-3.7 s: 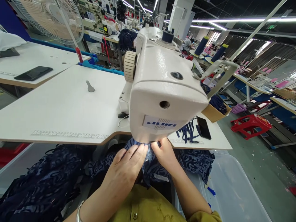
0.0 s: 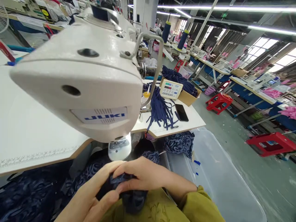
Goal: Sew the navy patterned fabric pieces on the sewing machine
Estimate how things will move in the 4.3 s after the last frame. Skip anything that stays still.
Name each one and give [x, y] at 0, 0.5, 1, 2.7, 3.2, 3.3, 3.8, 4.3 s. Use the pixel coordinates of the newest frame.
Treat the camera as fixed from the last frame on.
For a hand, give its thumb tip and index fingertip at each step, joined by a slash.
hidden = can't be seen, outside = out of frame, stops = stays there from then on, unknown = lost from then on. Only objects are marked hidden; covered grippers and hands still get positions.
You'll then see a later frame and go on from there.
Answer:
navy patterned bra piece: [129, 188] [119, 174] [123, 169] [114, 173] [117, 171] [117, 171] [120, 170] [124, 167]
navy strap: hidden [152, 121] [147, 129] [139, 135] [139, 136] [139, 136] hidden hidden
left hand: [114, 183]/[121, 161] [112, 158]/[116, 150] [128, 158]/[126, 150] [109, 164]/[128, 155] unknown
right hand: [116, 192]/[111, 182] [150, 123]/[152, 124] [150, 121]/[152, 124] [126, 143]/[129, 143] [127, 143]/[129, 143] [128, 141]/[129, 143] [125, 135]/[125, 138] [125, 133]/[124, 133]

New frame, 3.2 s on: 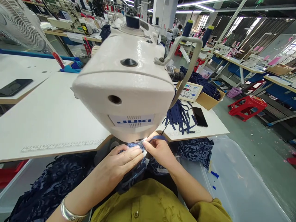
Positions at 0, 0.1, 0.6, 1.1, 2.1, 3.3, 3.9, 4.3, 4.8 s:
navy patterned bra piece: [135, 170] [135, 169] [138, 169] [141, 166] [141, 165] [145, 162] [142, 165] [144, 166] [131, 179]
right hand: [144, 143]/[146, 144] [145, 141]/[146, 143] [143, 134]/[142, 138] [142, 133]/[142, 133] [141, 133]/[137, 127] [141, 130]/[136, 129] [147, 154]/[153, 161] [149, 151]/[148, 154] [141, 158]/[137, 160]

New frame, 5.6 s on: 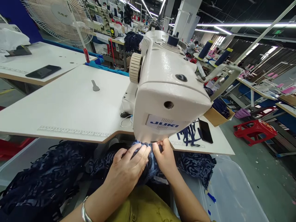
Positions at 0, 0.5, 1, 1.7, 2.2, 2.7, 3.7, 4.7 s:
navy patterned bra piece: [149, 165] [150, 165] [151, 163] [154, 159] [138, 155] [133, 159] stops
left hand: [146, 159]/[153, 149] [148, 158]/[152, 147] [145, 158]/[149, 149] [147, 167]/[149, 151] [129, 159]/[143, 150] [136, 163]/[150, 153] [133, 162]/[147, 152] [132, 160]/[144, 151]
right hand: [155, 144]/[155, 144] [155, 142]/[155, 143] [158, 146]/[158, 147] [175, 149]/[178, 155] [152, 145]/[153, 142] [157, 148]/[154, 141] [154, 143]/[150, 148] [155, 142]/[149, 146]

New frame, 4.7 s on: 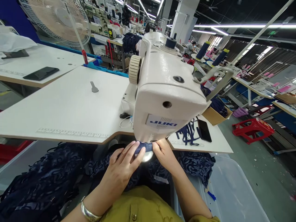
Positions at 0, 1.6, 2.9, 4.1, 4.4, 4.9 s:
navy patterned bra piece: [132, 159] [169, 162] [139, 178] [138, 175] [137, 180] [130, 171]
navy strap: hidden [94, 167] hidden hidden hidden [160, 170]
left hand: [132, 161]/[144, 151] [34, 173]/[35, 173] [136, 170]/[140, 165] [133, 165]/[134, 162] [144, 174]/[146, 169] [145, 179]/[146, 175]
right hand: [154, 142]/[149, 146] [199, 142]/[199, 142] [147, 162]/[142, 160] [149, 171]/[146, 171] [147, 169]/[144, 172] [151, 172]/[150, 172]

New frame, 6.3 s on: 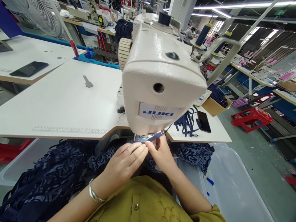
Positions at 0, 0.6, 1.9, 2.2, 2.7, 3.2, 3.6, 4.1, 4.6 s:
navy patterned bra piece: [141, 154] [137, 149] [131, 146] [129, 147] [133, 150] [113, 170] [98, 159] [94, 158] [94, 158]
navy strap: [155, 136] hidden hidden hidden hidden [175, 180] hidden hidden hidden
navy patterned bra piece: hidden hidden hidden hidden hidden hidden [158, 162] [153, 165] [133, 166]
left hand: [139, 159]/[150, 150] [147, 153]/[149, 143] [147, 151]/[147, 140] [147, 151]/[148, 141] [137, 153]/[129, 141] [100, 152]/[96, 146] [100, 169]/[100, 164] [140, 151]/[146, 157] [136, 171]/[136, 177]
right hand: [148, 142]/[151, 135] [151, 129]/[148, 129] [149, 128]/[144, 122] [149, 128]/[144, 125] [156, 133]/[155, 136] [171, 184]/[172, 183] [155, 155]/[157, 152] [156, 161]/[158, 162] [139, 174]/[135, 169]

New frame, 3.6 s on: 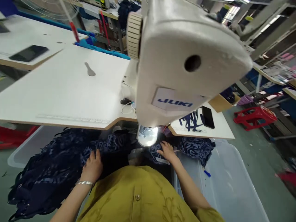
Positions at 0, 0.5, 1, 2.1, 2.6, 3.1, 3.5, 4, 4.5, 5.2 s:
navy patterned bra piece: [160, 154] [155, 157] [137, 157] [152, 138] [150, 136] stops
left hand: [104, 158]/[104, 153] [143, 143]/[149, 149] [141, 162]/[140, 167] [147, 148]/[152, 137] [145, 146]/[150, 134] [145, 147]/[150, 135] [145, 147]/[151, 134] [148, 147]/[151, 134] [149, 146]/[150, 134] [148, 147]/[147, 134]
right hand: [157, 147]/[159, 145] [159, 154]/[160, 154] [143, 165]/[139, 160] [160, 132]/[156, 128] [157, 128]/[156, 134] [158, 128]/[157, 135] [158, 128]/[159, 136] [158, 128]/[158, 135] [158, 128]/[157, 135] [156, 128]/[155, 135]

